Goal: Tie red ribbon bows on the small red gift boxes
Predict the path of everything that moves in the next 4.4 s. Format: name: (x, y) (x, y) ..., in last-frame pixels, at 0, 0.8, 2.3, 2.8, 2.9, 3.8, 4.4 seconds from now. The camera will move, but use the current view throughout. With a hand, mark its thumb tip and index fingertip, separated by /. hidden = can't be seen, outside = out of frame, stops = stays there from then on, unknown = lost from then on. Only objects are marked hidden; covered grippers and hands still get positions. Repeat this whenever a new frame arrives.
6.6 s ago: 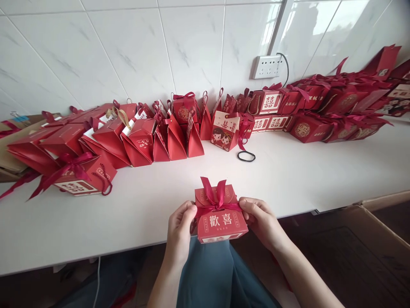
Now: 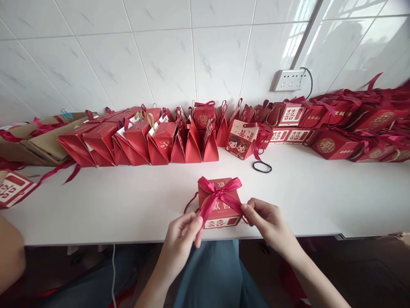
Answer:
small red gift box with ribbon and cord handles: (219, 204) (222, 211) (217, 213) stops
left hand: (200, 214)/(193, 238) (132, 199)/(125, 212) (192, 201)/(187, 210) (197, 212)/(184, 215) (191, 209)/(182, 214) (197, 218)/(186, 228) (202, 216)/(187, 229)
right hand: (242, 202)/(253, 222) (316, 174)/(327, 193) (235, 203)/(244, 209) (234, 206)/(247, 218) (237, 203)/(249, 219) (231, 207)/(247, 218) (230, 211)/(247, 217)

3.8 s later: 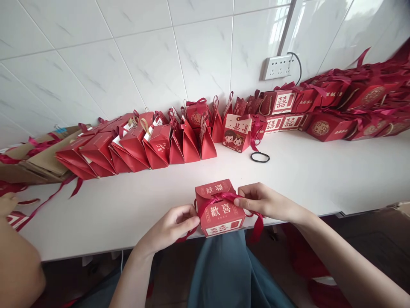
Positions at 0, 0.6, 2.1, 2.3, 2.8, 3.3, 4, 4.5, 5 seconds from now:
small red gift box with ribbon and cord handles: (219, 208) (219, 208) (221, 215) (222, 215) (223, 216) (221, 218) (222, 219) stops
left hand: (200, 215)/(192, 226) (205, 212)/(192, 227) (195, 211)/(188, 228) (197, 214)/(186, 231) (195, 205)/(189, 227) (198, 221)/(198, 215) (212, 192)/(214, 195) (211, 201)/(211, 204) (216, 197)/(224, 201)
right hand: (231, 200)/(249, 208) (231, 204)/(248, 208) (243, 207)/(250, 209) (244, 208)/(254, 206) (240, 208)/(240, 213) (216, 199)/(207, 203) (218, 204)/(207, 209) (219, 198)/(216, 202) (219, 196)/(220, 201)

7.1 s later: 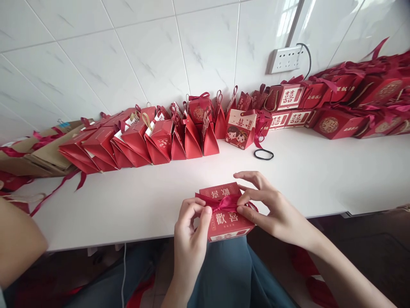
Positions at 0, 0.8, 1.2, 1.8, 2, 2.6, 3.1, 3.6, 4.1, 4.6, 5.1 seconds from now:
left hand: (206, 206)/(208, 220) (211, 205)/(208, 218) (209, 211)/(206, 228) (211, 214)/(208, 227) (212, 213)/(218, 209) (212, 213)/(225, 207) (211, 214)/(230, 198) (209, 213)/(213, 198) (212, 207)/(212, 213) (212, 211)/(212, 214) (211, 203)/(212, 204)
right hand: (239, 205)/(239, 214) (210, 192)/(213, 196) (210, 188)/(212, 195) (209, 185)/(213, 191) (210, 179)/(214, 186) (241, 182)/(255, 196) (227, 171)/(234, 177) (235, 209)/(238, 214) (232, 220)/(231, 217) (233, 208)/(242, 220) (238, 197)/(238, 197)

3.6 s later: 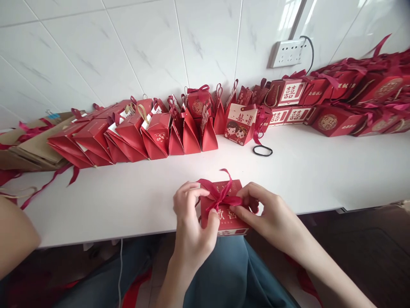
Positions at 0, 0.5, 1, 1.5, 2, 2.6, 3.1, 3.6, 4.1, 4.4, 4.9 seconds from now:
left hand: (208, 209)/(212, 194) (210, 203)/(211, 208) (210, 206)/(210, 210) (209, 199)/(211, 200) (207, 197)/(210, 196) (207, 200)/(212, 200) (213, 202)/(224, 197) (217, 213)/(214, 184) (201, 215)/(205, 214) (205, 211)/(202, 190) (186, 214)/(187, 203)
right hand: (234, 204)/(237, 209) (231, 216)/(230, 212) (232, 203)/(241, 215) (237, 192)/(238, 193) (245, 193)/(247, 197) (250, 190)/(252, 195) (235, 174)/(233, 184) (240, 202)/(242, 173) (253, 201)/(262, 170) (245, 212)/(249, 182) (260, 201)/(259, 182)

